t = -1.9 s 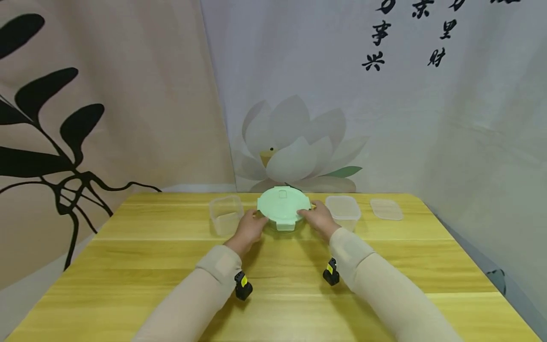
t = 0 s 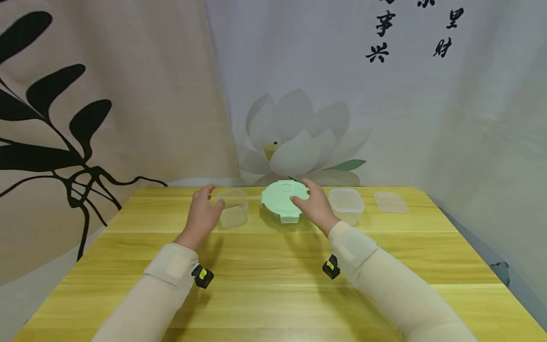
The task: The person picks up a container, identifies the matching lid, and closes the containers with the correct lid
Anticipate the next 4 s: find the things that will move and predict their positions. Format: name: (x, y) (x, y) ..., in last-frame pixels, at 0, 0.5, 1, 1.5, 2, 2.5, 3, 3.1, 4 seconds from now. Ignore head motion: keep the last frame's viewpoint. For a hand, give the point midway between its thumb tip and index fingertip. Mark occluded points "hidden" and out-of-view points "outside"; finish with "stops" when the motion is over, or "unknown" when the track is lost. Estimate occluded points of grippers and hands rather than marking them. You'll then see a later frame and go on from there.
left hand: (215, 192) (203, 194) (201, 198) (205, 201) (207, 205) (210, 208) (212, 209) (211, 209) (208, 206)
right hand: (292, 187) (276, 182) (259, 184) (244, 192) (239, 202) (241, 204) (237, 205) stops

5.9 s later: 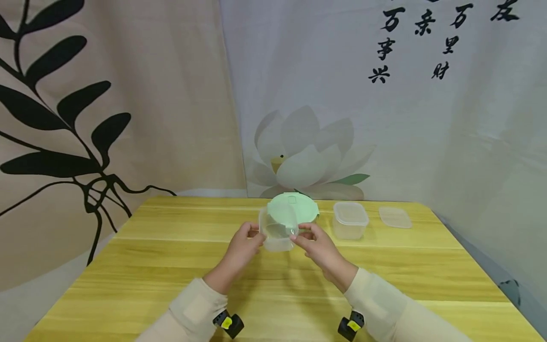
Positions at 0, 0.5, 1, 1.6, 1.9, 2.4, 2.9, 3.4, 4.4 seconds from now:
clear square plastic container: (279, 229) (287, 239) (294, 249) (296, 253) stops
left hand: (260, 232) (269, 241) (275, 251) (278, 254) stops
right hand: (289, 231) (299, 242) (304, 252) (306, 256) (308, 255) (310, 256) (311, 257) (317, 251) (352, 219)

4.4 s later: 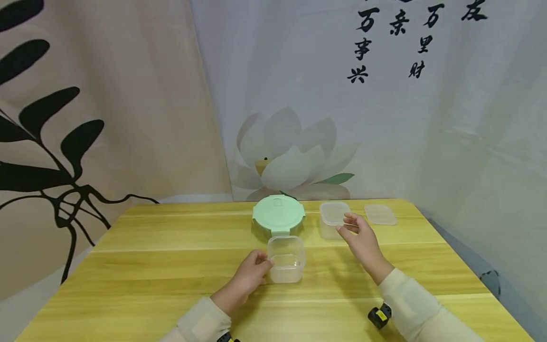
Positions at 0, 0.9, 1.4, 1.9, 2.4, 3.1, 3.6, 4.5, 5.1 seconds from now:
right hand: (337, 220) (371, 202) (382, 195) (384, 195) (385, 202) (386, 207) (386, 212) (384, 221) (385, 222)

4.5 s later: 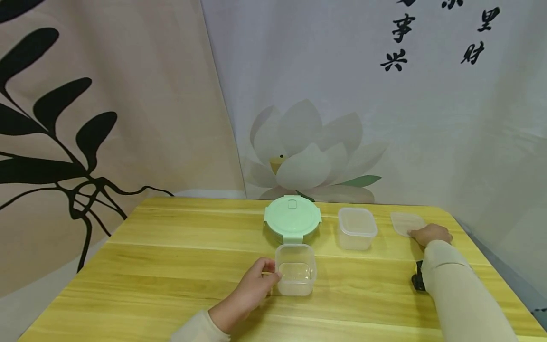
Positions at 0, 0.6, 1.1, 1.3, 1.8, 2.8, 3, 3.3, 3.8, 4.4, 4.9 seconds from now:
translucent square plastic lid: (409, 224) (407, 227) (409, 225) (411, 225) (417, 231) (421, 226) (418, 226) (412, 228) (398, 230) (369, 236) (331, 240)
left hand: (275, 269) (275, 269) (275, 268) (275, 268) (275, 268) (268, 265) (266, 264) (266, 264) (261, 260) (263, 250) (276, 241)
right hand: (415, 232) (416, 234) (417, 228) (420, 227) (424, 228) (427, 219) (422, 219) (417, 218) (402, 220) (373, 226) (338, 228)

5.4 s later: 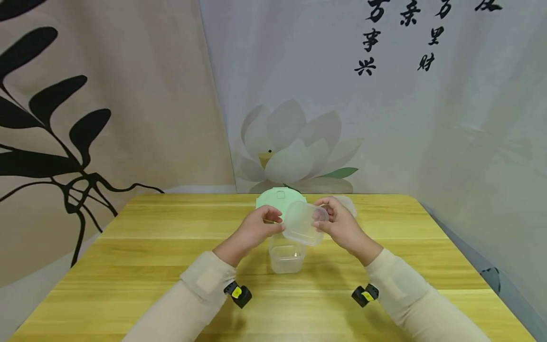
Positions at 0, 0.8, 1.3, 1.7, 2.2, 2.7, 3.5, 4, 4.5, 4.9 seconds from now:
translucent square plastic lid: (304, 223) (294, 216) (288, 221) (287, 224) (288, 222) (288, 220) (286, 228) (288, 229) stops
left hand: (279, 221) (271, 208) (275, 216) (274, 217) (272, 213) (269, 211) (267, 217) stops
right hand: (310, 214) (301, 211) (294, 219) (293, 225) (294, 227) (296, 226) (308, 220) (308, 218) (303, 218) (301, 222)

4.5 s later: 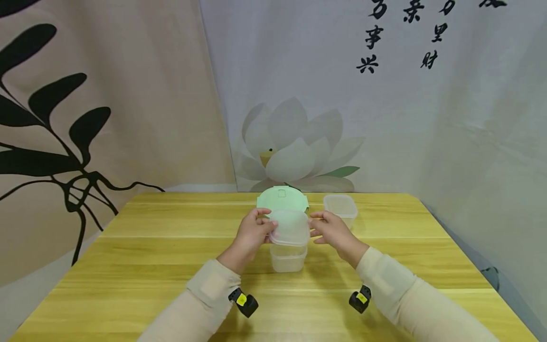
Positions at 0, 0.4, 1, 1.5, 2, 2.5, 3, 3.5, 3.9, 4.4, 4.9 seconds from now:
translucent square plastic lid: (289, 228) (291, 230) (289, 232) (289, 235) (289, 237) (289, 238) stops
left hand: (270, 216) (272, 218) (271, 221) (271, 226) (271, 229) (270, 231) stops
right hand: (304, 217) (303, 221) (299, 221) (299, 224) (299, 226) (298, 227) (297, 227) (298, 228) stops

